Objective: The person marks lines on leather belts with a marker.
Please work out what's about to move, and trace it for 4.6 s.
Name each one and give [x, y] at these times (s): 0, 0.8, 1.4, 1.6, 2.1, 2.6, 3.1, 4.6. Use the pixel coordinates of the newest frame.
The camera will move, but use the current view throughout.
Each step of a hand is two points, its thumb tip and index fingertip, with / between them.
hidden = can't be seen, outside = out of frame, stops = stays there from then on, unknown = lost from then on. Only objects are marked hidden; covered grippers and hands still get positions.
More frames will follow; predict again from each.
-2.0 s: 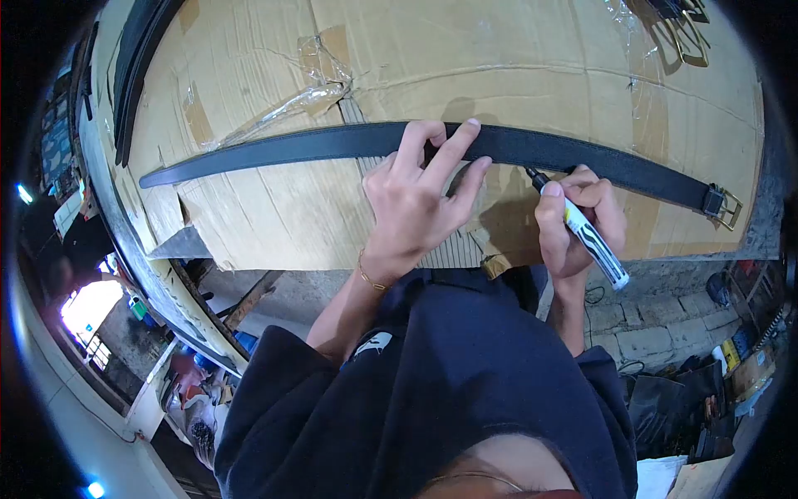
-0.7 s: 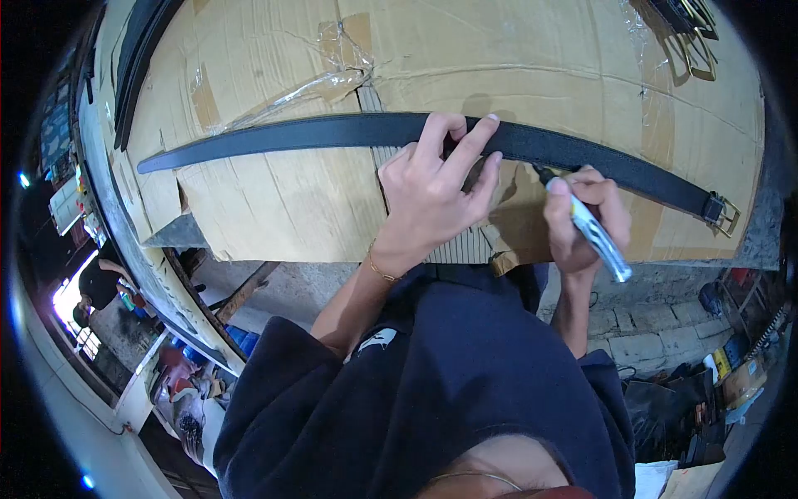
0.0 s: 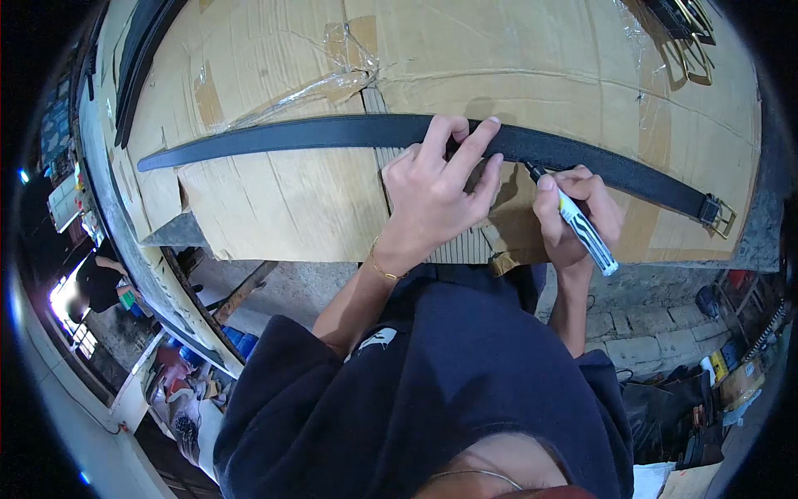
black leather belt with gold buckle: [470, 135] [454, 133] [453, 134] [453, 134] [454, 134] [455, 135] [448, 135] [422, 131]
marker pen with white barrel: [574, 218] [591, 196] [587, 194] [599, 202] [601, 199] [596, 199] [624, 204] [558, 206]
left hand: [486, 158]/[495, 122] [489, 160]/[491, 127] [487, 161]/[491, 125] [486, 161]/[492, 125] [486, 160]/[492, 125] [486, 161]/[492, 125] [471, 158]/[472, 124] [447, 154]/[437, 119]
right hand: [545, 176]/[561, 188] [568, 147]/[579, 186] [565, 148]/[577, 187] [579, 150]/[586, 190] [579, 150]/[586, 188] [574, 149]/[583, 187] [617, 157]/[610, 174] [530, 161]/[546, 182]

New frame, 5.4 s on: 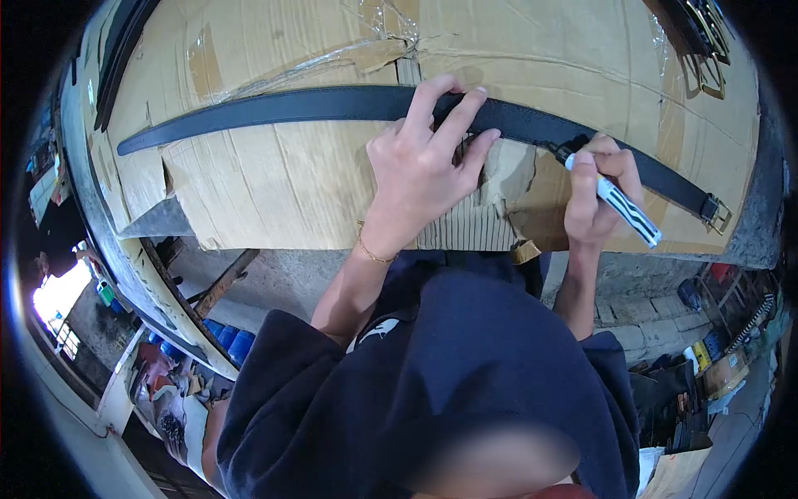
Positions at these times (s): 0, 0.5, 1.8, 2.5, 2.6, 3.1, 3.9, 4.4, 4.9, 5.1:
black leather belt with gold buckle: [455, 109] [455, 109] [493, 116] [448, 107] stops
marker pen with white barrel: [606, 191] [588, 195] [690, 239] [615, 173] [601, 172] [578, 176] [594, 173] [668, 159] [609, 139] [601, 142]
right hand: [575, 152]/[586, 172] [559, 150]/[574, 168] [682, 221]/[695, 206] [574, 144]/[585, 130] [560, 143]/[571, 137] [538, 144]/[552, 149] [552, 142]/[562, 146] [647, 136]/[655, 121] [561, 114]/[572, 117] [552, 117]/[564, 117]

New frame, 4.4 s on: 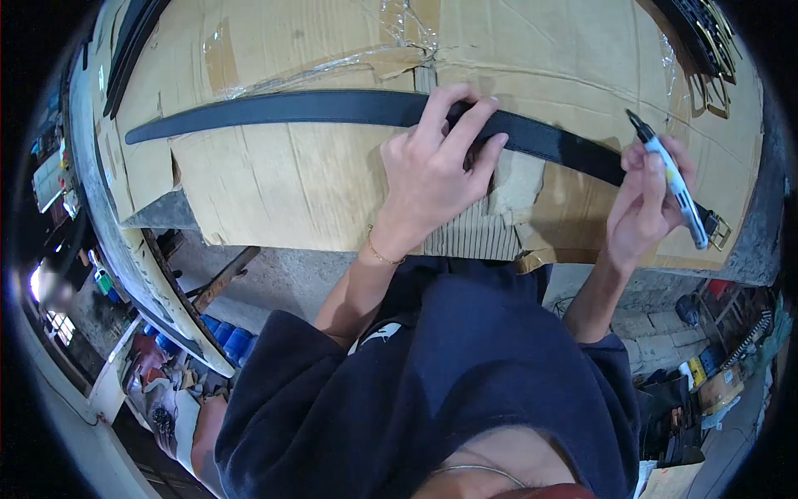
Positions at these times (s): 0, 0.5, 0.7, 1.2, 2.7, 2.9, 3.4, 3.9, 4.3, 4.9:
black leather belt with gold buckle: [459, 116] [459, 117] [459, 117] [461, 116] hidden [460, 116] [459, 116] [463, 118] [462, 117] [434, 120]
marker pen with white barrel: [671, 176] [615, 155] [607, 158] [611, 161] [612, 156] [606, 155] [628, 166] [625, 176] [633, 175] [655, 172]
black marker cap: hidden hidden hidden hidden hidden hidden hidden [472, 157] [473, 157] [364, 188]
right hand: [652, 154]/[660, 139] [570, 129]/[581, 133] [561, 132]/[573, 132] [563, 133]/[575, 132] [563, 130]/[574, 129] [559, 130]/[569, 128] [587, 133]/[595, 133] [583, 147]/[595, 144] [594, 145]/[604, 144] [636, 147]/[635, 144]

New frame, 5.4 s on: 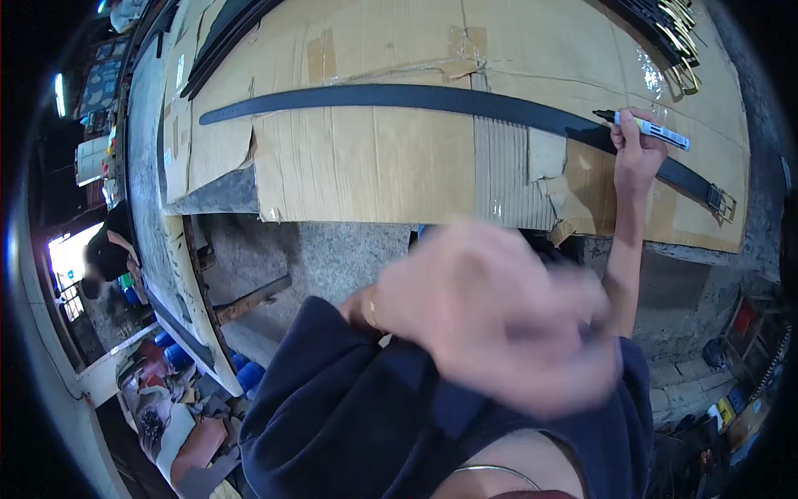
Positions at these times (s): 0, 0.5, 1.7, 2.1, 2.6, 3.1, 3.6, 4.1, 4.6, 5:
marker pen with white barrel: [643, 127] [622, 93] [592, 101] [603, 97] [588, 100] [688, 142] [651, 143] [607, 110] [602, 110] [649, 100]
left hand: [550, 317]/[559, 309] [474, 115]/[465, 90] [478, 103]/[462, 89] [479, 103]/[462, 88] [479, 104]/[462, 89] [479, 103]/[462, 87] [476, 109]/[459, 84] [476, 107]/[459, 84] [474, 108]/[455, 82] [415, 104]/[402, 78]
right hand: [623, 111]/[621, 111] [588, 77]/[596, 85] [560, 91]/[583, 106] [567, 82]/[581, 100] [547, 90]/[570, 106] [677, 121]/[676, 116] [622, 123]/[627, 126] [578, 96]/[601, 114] [574, 97]/[594, 113] [647, 86]/[639, 80]

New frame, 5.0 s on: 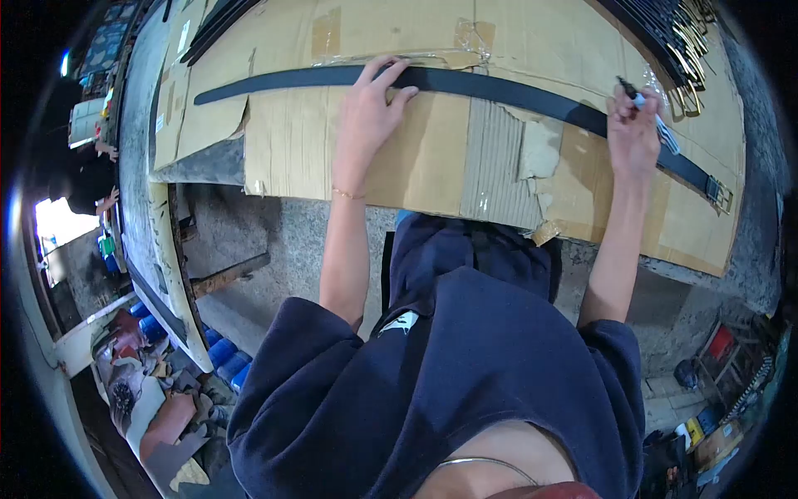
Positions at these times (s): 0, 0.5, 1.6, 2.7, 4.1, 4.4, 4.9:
black leather belt with gold buckle: [480, 86] [497, 111] [495, 111] [491, 110] [478, 108] stops
marker pen with white barrel: [650, 115] [639, 174] [609, 150] [617, 145] [567, 86] stops
left hand: [413, 90]/[404, 62] [482, 122]/[476, 97] [499, 125]/[483, 96] [494, 124]/[479, 96] [458, 105]/[452, 98] stops
right hand: [650, 101]/[642, 94] [624, 151]/[623, 140] [584, 127]/[586, 140] [584, 125]/[586, 132] [545, 73]/[564, 95] stops

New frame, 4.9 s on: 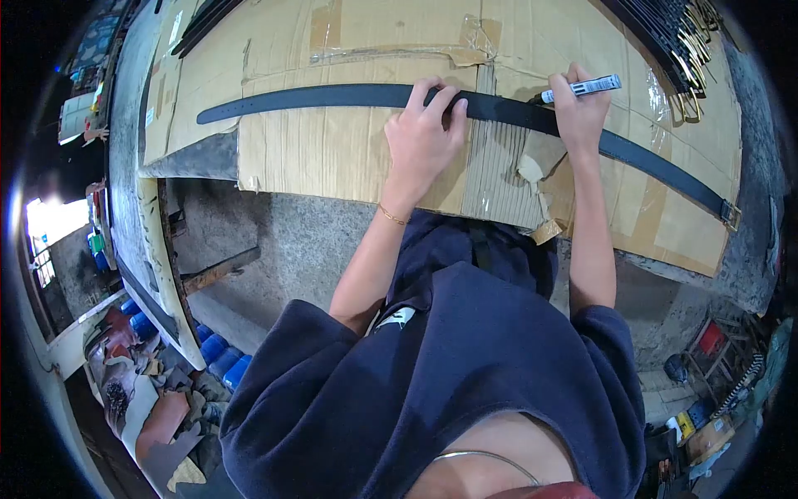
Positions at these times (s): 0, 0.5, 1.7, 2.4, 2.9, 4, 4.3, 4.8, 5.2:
marker pen with white barrel: [574, 90] [575, 85] [540, 66] [540, 67] [538, 67] [532, 69] [539, 68] [655, 208] [643, 224]
right hand: [554, 76]/[571, 100] [552, 65]/[564, 92] [517, 58]/[537, 78] [516, 59]/[537, 80] [514, 60]/[535, 82] [504, 60]/[526, 82] [519, 54]/[531, 74] [646, 193]/[651, 180] [630, 203]/[635, 196]

